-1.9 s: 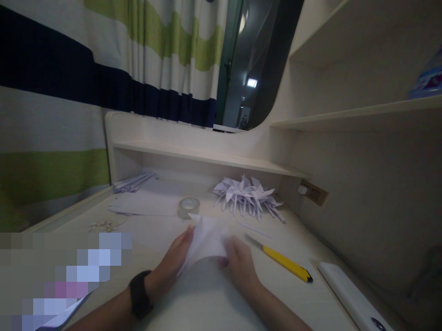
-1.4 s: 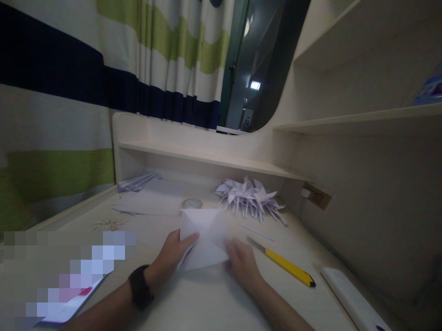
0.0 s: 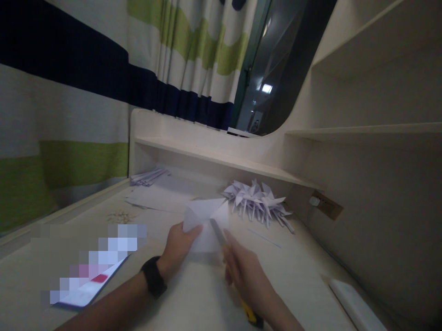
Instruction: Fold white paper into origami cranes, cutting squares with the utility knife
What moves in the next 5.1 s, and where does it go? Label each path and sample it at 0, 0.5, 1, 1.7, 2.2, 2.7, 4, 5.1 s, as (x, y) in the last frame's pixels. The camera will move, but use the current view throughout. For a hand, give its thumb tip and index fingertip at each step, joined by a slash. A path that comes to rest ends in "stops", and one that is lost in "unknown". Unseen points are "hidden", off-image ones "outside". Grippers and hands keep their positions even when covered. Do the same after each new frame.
square sheet of white paper: (206, 223) (208, 224) (208, 224) (210, 225) (212, 227) (218, 223) (214, 234) (211, 230)
yellow utility knife: (235, 276) (228, 279) (228, 280) (228, 286) (229, 285) (243, 284) (247, 262) (271, 265)
left hand: (203, 226)/(201, 226) (205, 227)/(202, 226) (205, 227)/(202, 227) (205, 229)/(203, 233) (205, 229)/(204, 235) (205, 231)/(209, 220) (208, 231)/(210, 237) (208, 232)/(206, 228)
right hand: (227, 251)/(222, 232) (222, 263)/(213, 237) (221, 263)/(214, 237) (220, 257)/(213, 237) (220, 263)/(213, 240) (230, 243)/(219, 237) (240, 263)/(225, 241) (267, 262)/(263, 258)

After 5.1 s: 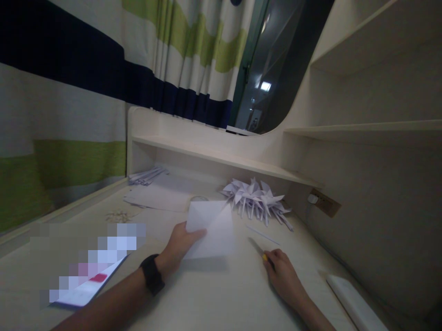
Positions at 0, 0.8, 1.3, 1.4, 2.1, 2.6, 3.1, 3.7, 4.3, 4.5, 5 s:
square sheet of white paper: (211, 228) (218, 238) (214, 242) (213, 243) (220, 247) (225, 251) (215, 238) (217, 236) (219, 241) (220, 241) (222, 250)
yellow utility knife: (270, 262) (286, 277) stops
left hand: (208, 230)/(206, 227) (180, 204)/(184, 203) (134, 215)/(135, 220) (135, 213)/(137, 220) (224, 239)/(223, 229) (235, 242)/(229, 236) (232, 259)/(234, 250) (226, 259)/(231, 258) (230, 251)/(231, 259) (228, 248)/(229, 254) (225, 245)/(226, 245)
right hand: (266, 259)/(262, 255) (227, 239)/(227, 236) (227, 240)/(230, 231) (227, 240)/(230, 231) (230, 244)/(227, 231) (240, 240)/(235, 243) (245, 237)/(249, 236) (243, 239)/(242, 236) (240, 242)/(238, 237) (241, 238)/(240, 234) (235, 244)/(238, 245)

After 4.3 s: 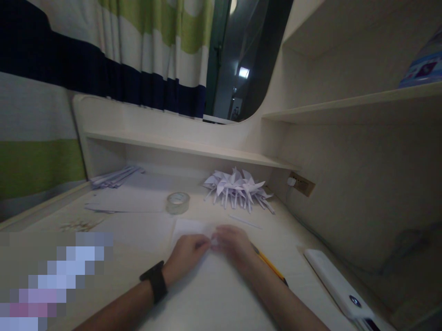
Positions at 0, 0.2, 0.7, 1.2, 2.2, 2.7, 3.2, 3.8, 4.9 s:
square sheet of white paper: (198, 235) (199, 235) (202, 244) (203, 247) (203, 246) (198, 241) (198, 239) (200, 243) (204, 254)
left hand: (210, 243)/(213, 251) (208, 241)/(211, 247) (206, 239)/(207, 238) (205, 238)/(205, 241) (205, 237)/(205, 244) (206, 241)/(206, 249) (208, 243)/(210, 251) (208, 244)/(210, 250) (212, 247)/(214, 251)
right hand: (219, 233)/(218, 229) (220, 229)/(220, 225) (215, 236)/(218, 237) (216, 240)/(216, 242) (215, 240)/(215, 243) (212, 243)/(213, 245) (208, 259)/(208, 243) (209, 259)/(212, 242) (211, 252)/(214, 246)

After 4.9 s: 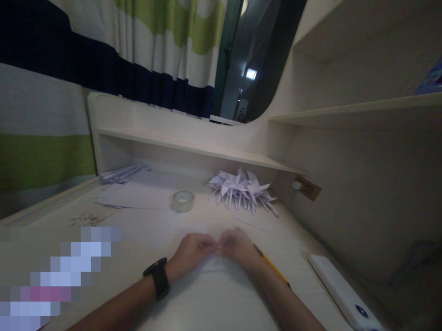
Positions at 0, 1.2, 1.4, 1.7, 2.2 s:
square sheet of white paper: (208, 254) (197, 254) (197, 255) (198, 256) (197, 259)
left hand: (216, 247)/(218, 251) (201, 236)/(208, 220) (202, 237)/(208, 224) (203, 237)/(207, 229) (204, 237)/(210, 223)
right hand: (215, 252)/(218, 247) (217, 266)/(217, 255) stops

